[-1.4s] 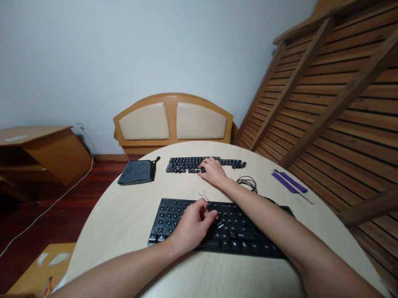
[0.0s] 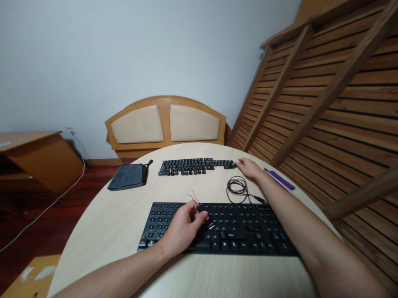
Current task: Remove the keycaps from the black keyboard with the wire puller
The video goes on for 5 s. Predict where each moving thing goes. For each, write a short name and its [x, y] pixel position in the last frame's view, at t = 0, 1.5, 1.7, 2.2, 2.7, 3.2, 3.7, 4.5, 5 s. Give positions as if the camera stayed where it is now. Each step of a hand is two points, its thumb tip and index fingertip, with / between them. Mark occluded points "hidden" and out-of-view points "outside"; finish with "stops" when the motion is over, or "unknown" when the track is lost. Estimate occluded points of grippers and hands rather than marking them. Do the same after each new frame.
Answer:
black keyboard: [219, 228] [219, 228] [219, 228] [219, 228] [219, 228] [219, 228] [219, 228] [205, 230] [204, 230]
wire keycap puller: [201, 210] [201, 210] [201, 210] [201, 210] [201, 209] [201, 209] [198, 206] [205, 215] [202, 221]
left hand: [207, 212]/[204, 217] [206, 211]/[205, 216] [207, 211]/[205, 216] [206, 211]/[205, 216] [207, 211]/[205, 216] [207, 211]/[204, 216] [204, 208]/[202, 213] [209, 222]/[206, 229] [207, 227]/[203, 234]
right hand: [236, 163]/[237, 161] [238, 165]/[238, 163] [237, 164]/[236, 163] [236, 163]/[237, 161] [234, 166]/[234, 165] [234, 168]/[233, 165] [235, 208]/[229, 199] [219, 259]/[207, 224] [210, 245]/[208, 237]

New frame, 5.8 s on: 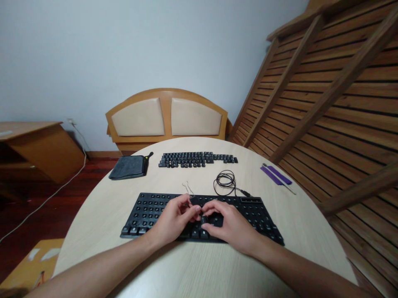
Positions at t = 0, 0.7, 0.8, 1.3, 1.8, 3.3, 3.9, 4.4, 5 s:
wire keycap puller: [194, 202] [196, 206] [197, 206] [196, 207] [195, 207] [206, 208] [203, 207] [200, 207] [197, 202]
black keycap: [203, 219] [203, 220] [203, 220] [214, 163] [208, 164] stops
left hand: [201, 206]/[198, 213] [202, 210]/[200, 215] [201, 210]/[201, 214] [200, 208]/[199, 214] [200, 208]/[200, 213] [211, 216]/[210, 209] [212, 216]/[206, 208] [210, 215]/[205, 209] [208, 208]/[202, 203]
right hand: [205, 226]/[202, 214] [202, 225]/[199, 220] [203, 225]/[201, 219] [214, 166]/[212, 163] [209, 167]/[208, 164] [213, 233]/[211, 226] [213, 232]/[211, 225] [212, 231]/[210, 224] [212, 225]/[210, 221]

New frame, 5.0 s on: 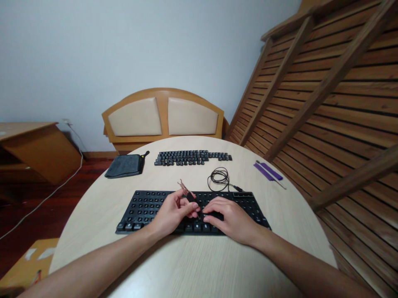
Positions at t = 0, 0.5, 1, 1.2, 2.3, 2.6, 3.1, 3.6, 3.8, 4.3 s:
black keyboard: [194, 213] [194, 213] [194, 213] [194, 213] [194, 213] [194, 213] [188, 216] [166, 220] stops
wire keycap puller: [190, 197] [189, 195] [189, 195] [189, 196] [189, 196] [190, 197] [187, 196] [192, 202] [193, 202] [198, 211]
black keycap: [201, 215] [210, 161] [208, 161] [206, 162] [204, 163] [208, 162] stops
left hand: [200, 202]/[196, 198] [197, 197]/[196, 195] [196, 198]/[196, 197] [196, 198]/[196, 197] [197, 199]/[197, 197] [197, 199]/[198, 199] [195, 198]/[195, 201] [199, 205]/[201, 207] [199, 207]/[199, 213] [202, 217]/[195, 226]
right hand: [204, 218]/[203, 215] [212, 164]/[212, 163] [210, 164]/[209, 162] [209, 164]/[207, 162] [206, 164]/[204, 162] [208, 165]/[206, 161] [236, 234]/[218, 198] [214, 241]/[198, 201] [209, 242]/[199, 209] [205, 244]/[200, 223]

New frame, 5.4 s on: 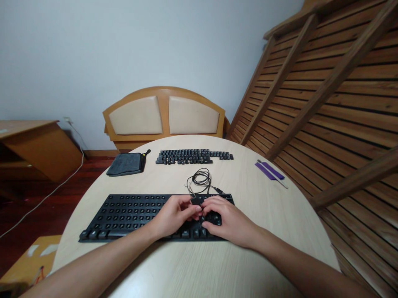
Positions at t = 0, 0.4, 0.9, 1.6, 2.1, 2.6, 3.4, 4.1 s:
black keyboard: [166, 218] [166, 218] [166, 218] [166, 218] [166, 218] [166, 218] [157, 219] [154, 219]
black keycap: [202, 219] [203, 216] [201, 212] [218, 160] stops
left hand: [202, 207]/[199, 215] [201, 207]/[202, 212] [199, 202]/[199, 207] [199, 202]/[199, 207] [199, 202]/[200, 207] [199, 203]/[200, 207] [205, 210]/[205, 215] [204, 210]/[203, 216]
right hand: [205, 225]/[203, 219] [204, 221]/[204, 212] [205, 212]/[200, 209] [219, 162]/[217, 160] [218, 161]/[215, 158] [220, 165]/[218, 159] [221, 246]/[206, 198] [214, 247]/[201, 205]

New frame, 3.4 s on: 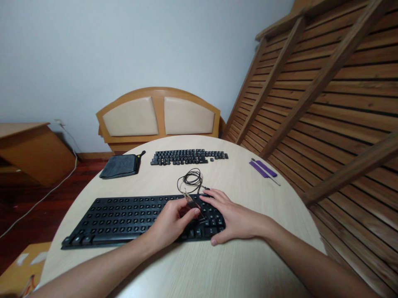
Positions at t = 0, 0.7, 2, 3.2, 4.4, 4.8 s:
black keycap: hidden hidden [198, 218] [208, 195] [217, 159] [217, 160]
left hand: [199, 209]/[200, 214] [198, 210]/[198, 216] [197, 206]/[198, 210] stops
right hand: [216, 245]/[201, 197] [209, 246]/[196, 204] [201, 223]/[200, 216] [209, 197]/[206, 193] [219, 162]/[217, 159] [215, 162]/[212, 157]

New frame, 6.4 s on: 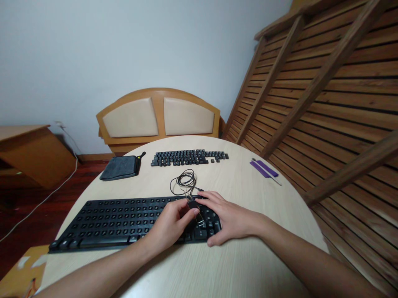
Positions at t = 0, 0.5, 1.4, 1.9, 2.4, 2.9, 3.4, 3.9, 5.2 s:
wire keycap puller: [193, 204] [196, 216] [191, 205] [192, 206] [189, 203] [187, 200] [186, 198] [187, 200] [188, 201]
black keycap: hidden hidden [198, 223] [198, 218] [198, 218] [196, 218] [196, 215] [221, 166] [222, 168]
left hand: [199, 210]/[199, 215] [200, 222]/[197, 228] [197, 210]/[194, 216] [198, 211]/[197, 214] [196, 208]/[196, 212] [195, 205]/[192, 210] [194, 202]/[191, 208] [194, 203]/[192, 210] [194, 204]/[192, 211]
right hand: [213, 244]/[195, 200] [207, 248]/[192, 206] [200, 230]/[201, 222] [198, 225]/[200, 218] [197, 226]/[199, 216] [195, 225]/[194, 219] [197, 222]/[195, 217] [220, 169]/[218, 164] [220, 172]/[219, 168]

